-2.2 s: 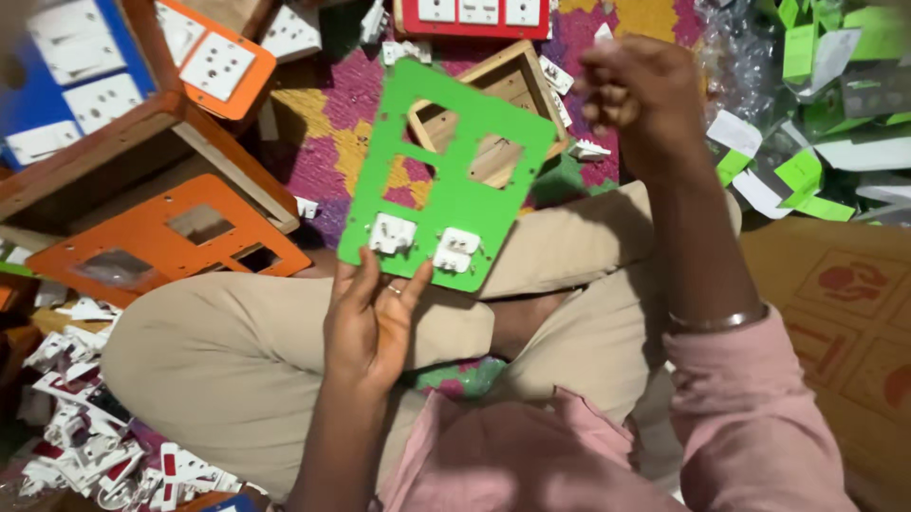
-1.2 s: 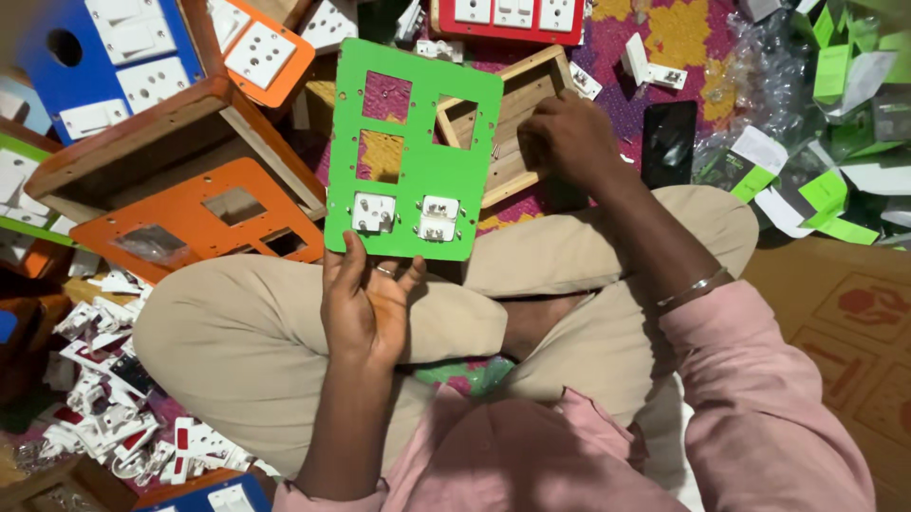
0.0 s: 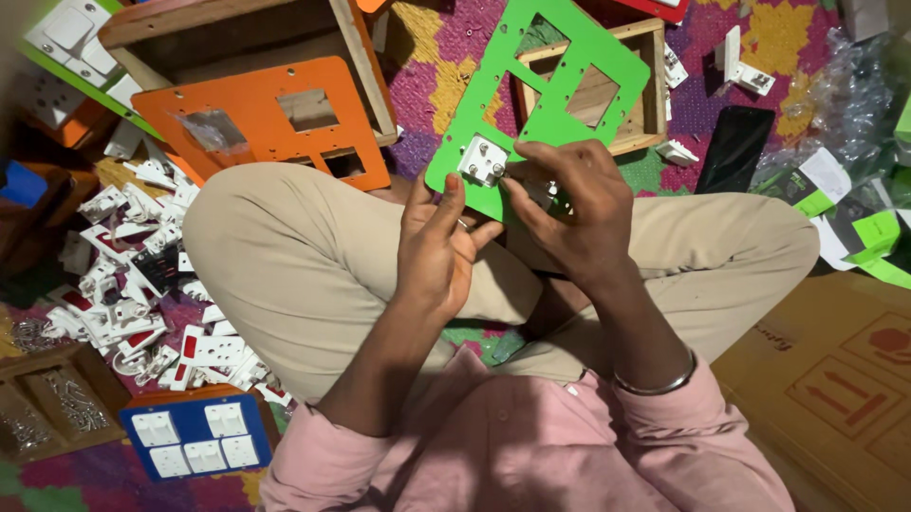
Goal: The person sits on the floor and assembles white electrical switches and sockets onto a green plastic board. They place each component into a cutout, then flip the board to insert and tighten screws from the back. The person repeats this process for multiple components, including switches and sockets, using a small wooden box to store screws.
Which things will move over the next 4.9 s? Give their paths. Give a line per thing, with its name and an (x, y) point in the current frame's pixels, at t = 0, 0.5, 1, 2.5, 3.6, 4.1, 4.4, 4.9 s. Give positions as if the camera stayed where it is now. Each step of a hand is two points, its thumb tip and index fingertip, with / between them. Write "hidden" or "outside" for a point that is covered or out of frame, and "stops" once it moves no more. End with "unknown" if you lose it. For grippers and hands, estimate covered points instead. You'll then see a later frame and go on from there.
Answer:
green plastic switch board: (538, 111) (541, 109) (531, 95) (531, 117) (528, 132) (525, 130) (523, 127) (533, 120)
right hand: (512, 182)/(523, 143) (510, 185)/(512, 167) (507, 174)/(510, 159) (522, 177)/(531, 166) (515, 181)/(519, 163) (504, 198)/(524, 169) (502, 200)/(530, 173) (492, 205)/(523, 164)

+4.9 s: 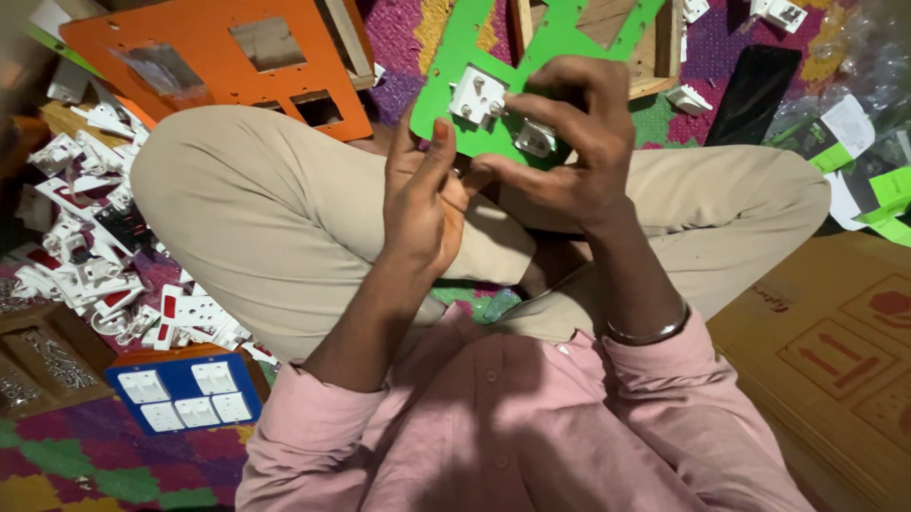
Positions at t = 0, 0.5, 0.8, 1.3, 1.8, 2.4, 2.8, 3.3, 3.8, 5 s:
green plastic switch board: (530, 54) (471, 38) (477, 37) (528, 66) (513, 192) (495, 196) stops
left hand: (436, 125)/(445, 88) (390, 118)/(386, 81) (395, 119)/(391, 82) (416, 110)/(432, 81) (543, 102)/(533, 133) (545, 101)/(514, 135) (543, 103)/(514, 126) (540, 103)/(504, 129) (543, 98)/(500, 128) (544, 96)/(502, 129)
right hand: (482, 154)/(517, 106) (645, 27)/(658, 11) (621, 48)/(631, 39) (664, 26)/(675, 25) (588, 147)/(590, 121) (553, 149)/(550, 130) (549, 147)/(546, 126) (542, 152)/(549, 125) (541, 160)/(550, 125) (530, 187)/(557, 122)

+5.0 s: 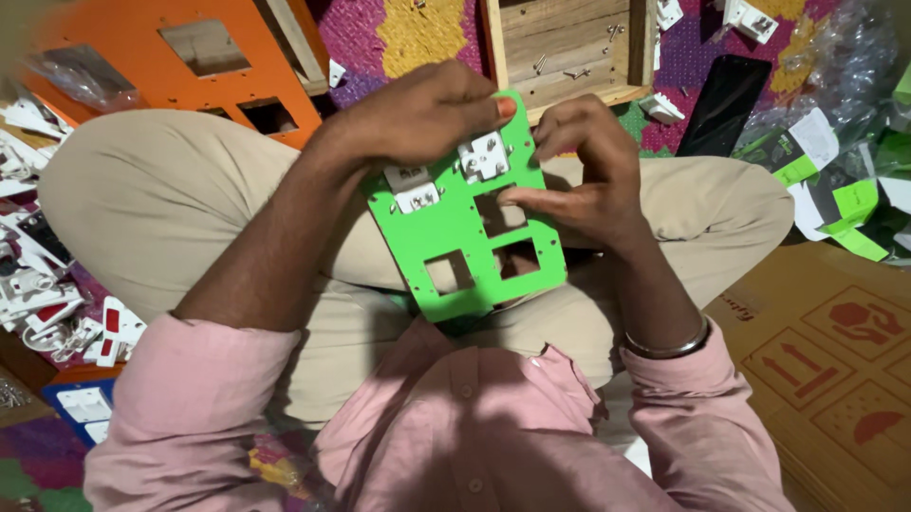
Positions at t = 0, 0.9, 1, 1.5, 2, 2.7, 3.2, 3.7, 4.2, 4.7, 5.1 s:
green plastic switch board: (464, 216) (463, 219) (461, 220) (457, 221) (498, 128) (522, 70) (206, 21) (376, 43) (441, 132) (408, 93) (388, 102)
white five-pin socket: (729, 7) (729, 7) (729, 7) (729, 7) (729, 7) (729, 7) outside outside (711, 141) (662, 194) (612, 208)
left hand: (512, 110)/(469, 141) (507, 107)/(461, 142) (510, 111)/(461, 144) (504, 114)/(462, 147) (496, 67)/(475, 75) (402, 117)/(413, 62) (42, 134)/(36, 45) (258, 154)/(223, 68) (354, 216)/(381, 148) (430, 195)/(455, 153) (435, 212)/(457, 155)
right hand: (497, 204)/(525, 138) (502, 216)/(523, 143) (499, 217)/(513, 148) (494, 219)/(512, 145) (665, 105)/(618, 114) (645, 149)/(613, 109) outside outside (623, 158)/(601, 112) (545, 195)/(624, 135) (532, 212)/(637, 148)

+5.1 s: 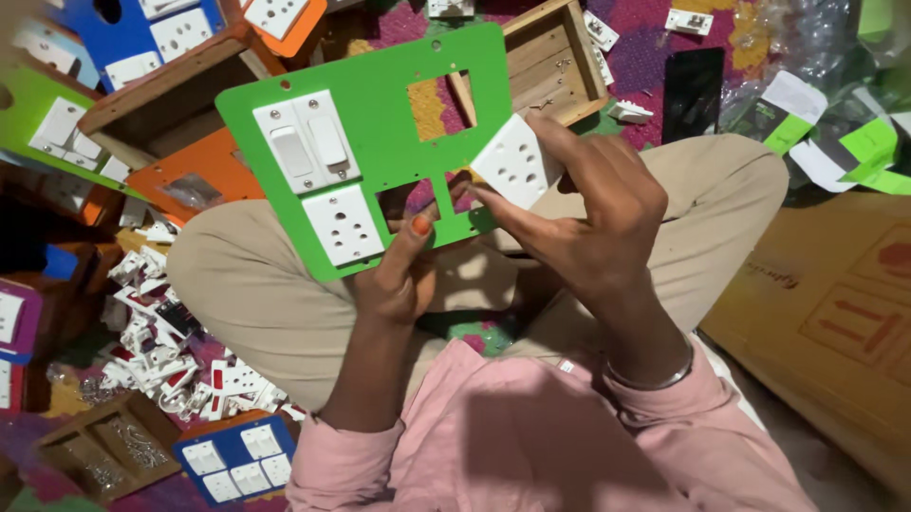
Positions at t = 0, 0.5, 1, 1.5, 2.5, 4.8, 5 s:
green plastic switch board: (373, 149) (431, 153) (425, 166) (419, 177) (342, 172) (415, 101) (303, 163)
white five-pin socket: (512, 164) (520, 209) (504, 207) (500, 217) (431, 216) (496, 141) (405, 189)
left hand: (424, 221)/(439, 178) (447, 224)/(453, 193) (452, 240)/(463, 230) (479, 249)/(465, 221) (420, 220)/(381, 175) (465, 170)/(446, 148) (406, 201)/(382, 186)
right hand: (487, 196)/(536, 122) (556, 223)/(482, 202) (508, 251)/(495, 171) (507, 248)/(495, 183) (517, 114)/(506, 104) (535, 88)/(531, 65) (556, 81)/(561, 79)

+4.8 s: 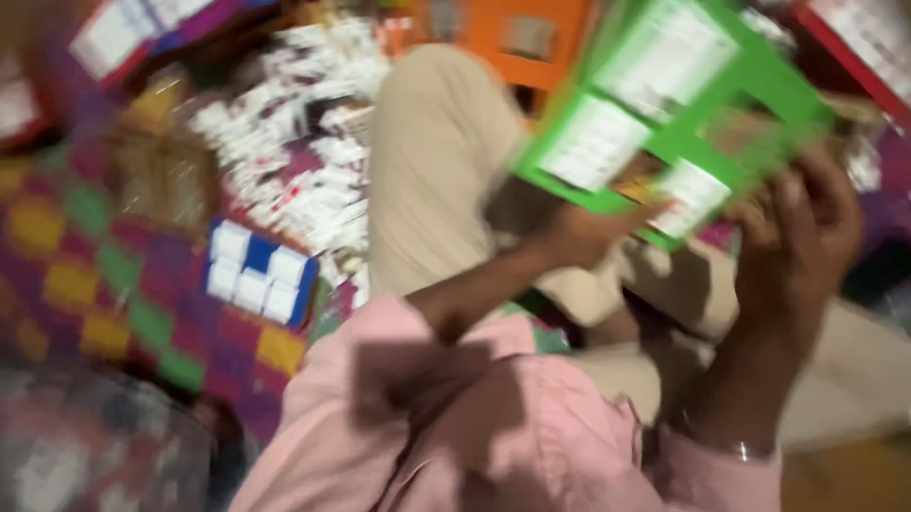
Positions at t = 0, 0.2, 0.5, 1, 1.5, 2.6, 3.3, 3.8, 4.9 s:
green plastic switch board: (676, 114) (537, 88) (563, 89) (587, 106) (591, 103) (682, 166) (752, 199) (618, 167) (651, 215)
white five-pin socket: (689, 198) (591, 173) (612, 180) (632, 192) (640, 189) (713, 253) (772, 215) (629, 107) (666, 159)
left hand: (661, 205)/(660, 174) (586, 189)/(572, 159) (602, 183)/(594, 119) (615, 198)/(617, 142) (618, 198)/(624, 148) (611, 296)/(705, 288) (657, 257)/(735, 221) (561, 172)/(596, 108) (584, 217)/(621, 145)
right hand: (785, 188)/(795, 164) (779, 190)/(783, 191) (736, 193)/(739, 190) (700, 244)/(714, 230) (639, 235)/(662, 214) (771, 265)/(764, 243) (881, 190)/(829, 216) (831, 157)/(843, 149) (707, 188)/(737, 171)

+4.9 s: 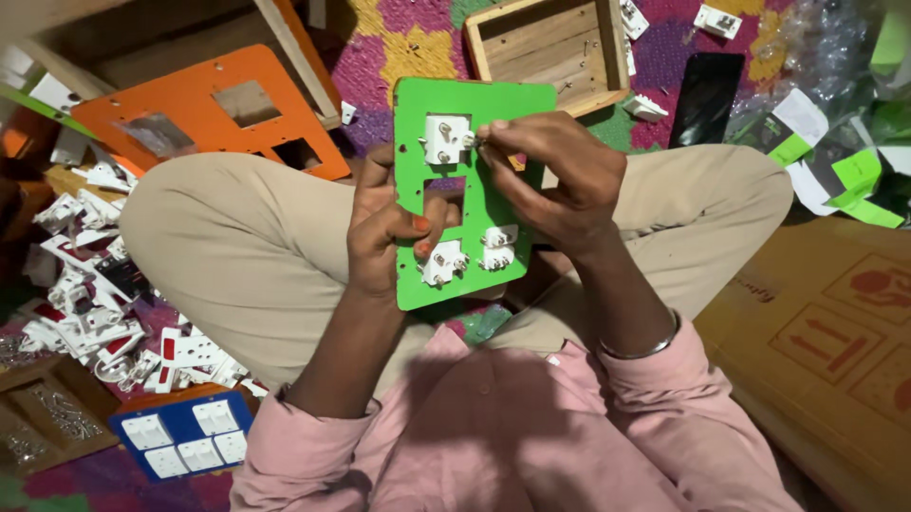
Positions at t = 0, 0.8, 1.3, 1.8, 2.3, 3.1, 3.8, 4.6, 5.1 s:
green plastic switch board: (470, 192) (467, 186) (465, 184) (468, 184) (469, 183) (430, 176) (477, 214) (509, 286) (447, 133)
white five-pin socket: (448, 139) (451, 139) (448, 135) (447, 135) (446, 137) (403, 128) (497, 163) (588, 224) (565, 169)
left hand: (419, 227)/(404, 151) (421, 225)/(409, 153) (418, 222)/(407, 145) (415, 224)/(407, 151) (413, 226)/(408, 155) (379, 220)/(371, 149) (442, 213)/(457, 157) (496, 228)/(534, 185) (548, 281)/(545, 207)
right hand: (490, 148)/(494, 128) (489, 149)/(491, 132) (479, 142)/(482, 129) (470, 157)/(485, 125) (471, 174)/(491, 150) (602, 53)/(607, 42) (597, 100)/(604, 97) (603, 176)/(602, 164) (618, 169)/(611, 155)

